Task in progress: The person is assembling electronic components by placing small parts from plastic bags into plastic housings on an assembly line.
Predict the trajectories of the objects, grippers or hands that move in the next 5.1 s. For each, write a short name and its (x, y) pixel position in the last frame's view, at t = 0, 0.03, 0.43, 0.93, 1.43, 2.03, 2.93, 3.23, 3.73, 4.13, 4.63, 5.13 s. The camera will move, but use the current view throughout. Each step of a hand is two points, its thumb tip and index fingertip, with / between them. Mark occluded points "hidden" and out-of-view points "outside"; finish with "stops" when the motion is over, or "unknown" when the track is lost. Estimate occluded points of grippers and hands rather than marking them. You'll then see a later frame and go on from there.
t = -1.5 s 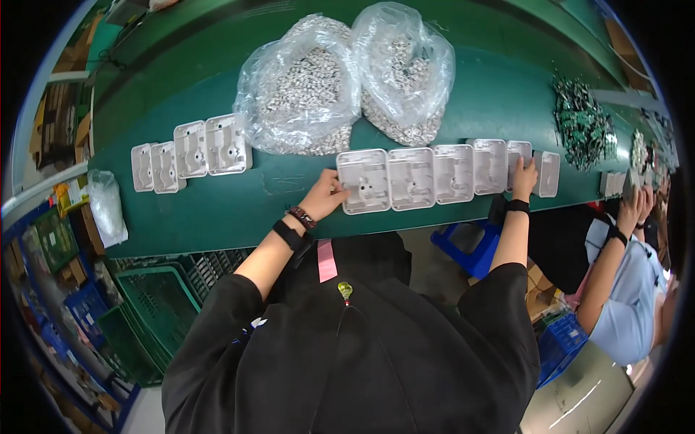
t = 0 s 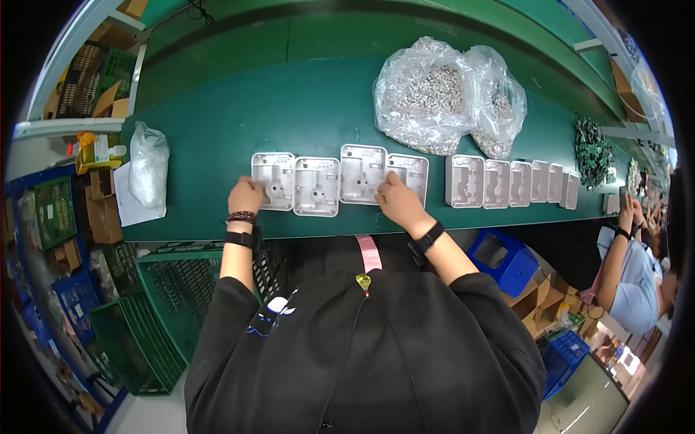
handful of small white parts: hidden hidden hidden hidden hidden hidden hidden (490, 99) (495, 104) (388, 174) (376, 189) (362, 197)
left hand: (251, 181)/(245, 179) (256, 184)/(249, 181) (360, 186)/(369, 162) (392, 196)/(393, 183) (393, 201)/(386, 194) (388, 200)/(379, 192) (382, 197)/(375, 193) (378, 187)/(373, 185) (391, 181)/(385, 180) (373, 143)/(402, 154) (363, 177)/(372, 183) (358, 185)/(360, 197)
right hand: (375, 195)/(378, 192) (379, 197)/(382, 191) (386, 201)/(383, 183) (401, 198)/(401, 192) (409, 183)/(410, 180) (401, 165)/(402, 164) (485, 109)/(483, 106) (489, 99)/(487, 95) (491, 96)/(486, 92) (396, 176)/(385, 165) (388, 187)/(376, 165) (368, 197)/(364, 186)

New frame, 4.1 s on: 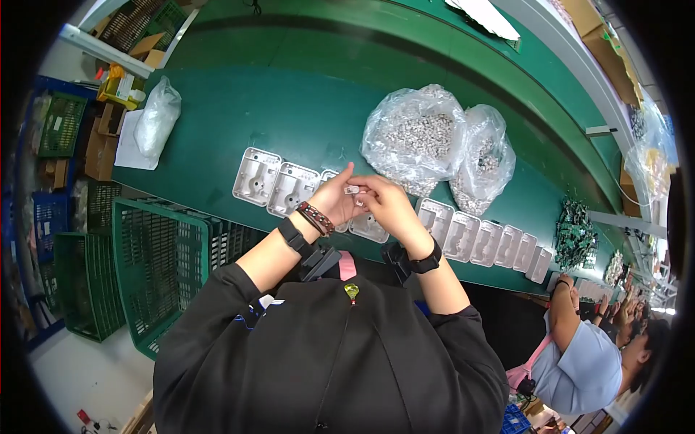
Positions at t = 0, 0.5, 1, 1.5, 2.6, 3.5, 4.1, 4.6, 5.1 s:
handful of small white parts: (354, 193) (338, 203) (326, 209) (330, 201) (300, 198) (308, 198) (292, 190) hidden hidden
left hand: (350, 162)/(373, 180) (330, 189)/(338, 198) (325, 196)/(324, 208) (326, 196)/(326, 209) (296, 177)/(309, 192) (307, 201)/(310, 196) (291, 192)/(290, 194) (287, 196)/(280, 186) (268, 184)/(274, 172)
right hand: (360, 197)/(354, 184) (349, 204)/(345, 181) (331, 210)/(331, 199) (335, 201)/(337, 198) (323, 194)/(320, 182) (311, 197)/(309, 191) (295, 189)/(295, 185) (301, 175)/(301, 174) (280, 184)/(275, 170)

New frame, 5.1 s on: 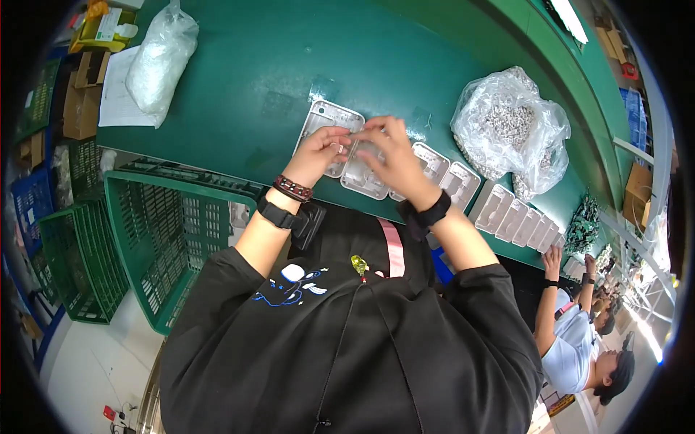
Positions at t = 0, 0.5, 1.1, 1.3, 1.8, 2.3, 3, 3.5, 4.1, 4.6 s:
white plastic housing: (329, 135) (329, 135) (329, 141) (330, 140) (331, 137) (320, 135) (327, 135) (312, 129) (471, 153) (556, 162)
white plastic housing: (368, 170) (368, 170) (368, 170) (368, 170) (368, 170) (375, 162) (373, 160) (361, 154) (494, 181) (566, 189)
white plastic housing: (424, 169) (424, 169) (424, 169) (424, 169) (424, 169) (424, 178) (426, 179) (408, 169) (525, 194) (570, 200)
white plastic housing: (458, 188) (458, 188) (458, 188) (458, 188) (458, 188) (453, 191) (459, 192) (446, 185) (545, 202) (578, 215)
left hand: (340, 147)/(345, 132) (334, 144)/(336, 126) (311, 133)/(307, 124) (311, 131)/(307, 122) (308, 131)/(305, 119) (302, 127)/(297, 114) (362, 146)/(348, 133) (342, 134)/(332, 127) (486, 164)/(476, 159) (564, 175)/(562, 165)
right hand: (363, 153)/(360, 136) (346, 154)/(351, 147) (335, 114)/(332, 112) (342, 117)/(335, 114) (350, 123)/(338, 115) (457, 208)/(470, 196) (425, 181)/(432, 179) (421, 172)/(426, 173) (527, 197)/(532, 193) (574, 202)/(574, 203)

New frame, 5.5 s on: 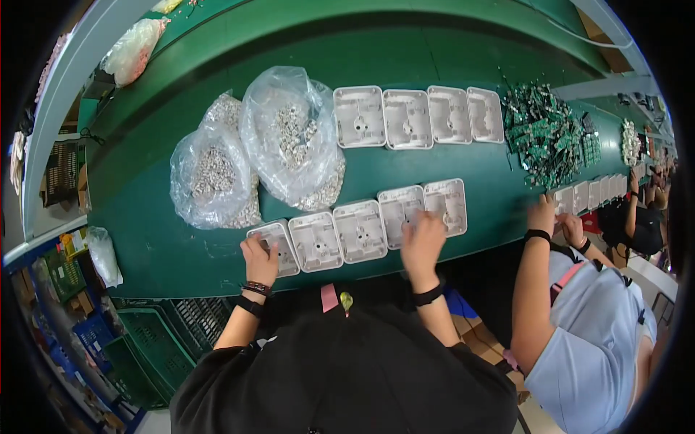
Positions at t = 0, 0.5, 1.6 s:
white plastic housing: (274, 250) (276, 246) (373, 184)
white plastic housing: (316, 242) (317, 240) (417, 180)
white plastic housing: (361, 231) (360, 231) (461, 172)
white plastic housing: (403, 216) (405, 217) (494, 172)
left hand: (271, 240)/(256, 233) (269, 241)/(256, 243) (367, 201)/(355, 181)
right hand: (410, 225)/(423, 209) (362, 258)/(370, 229) (464, 168)/(481, 158)

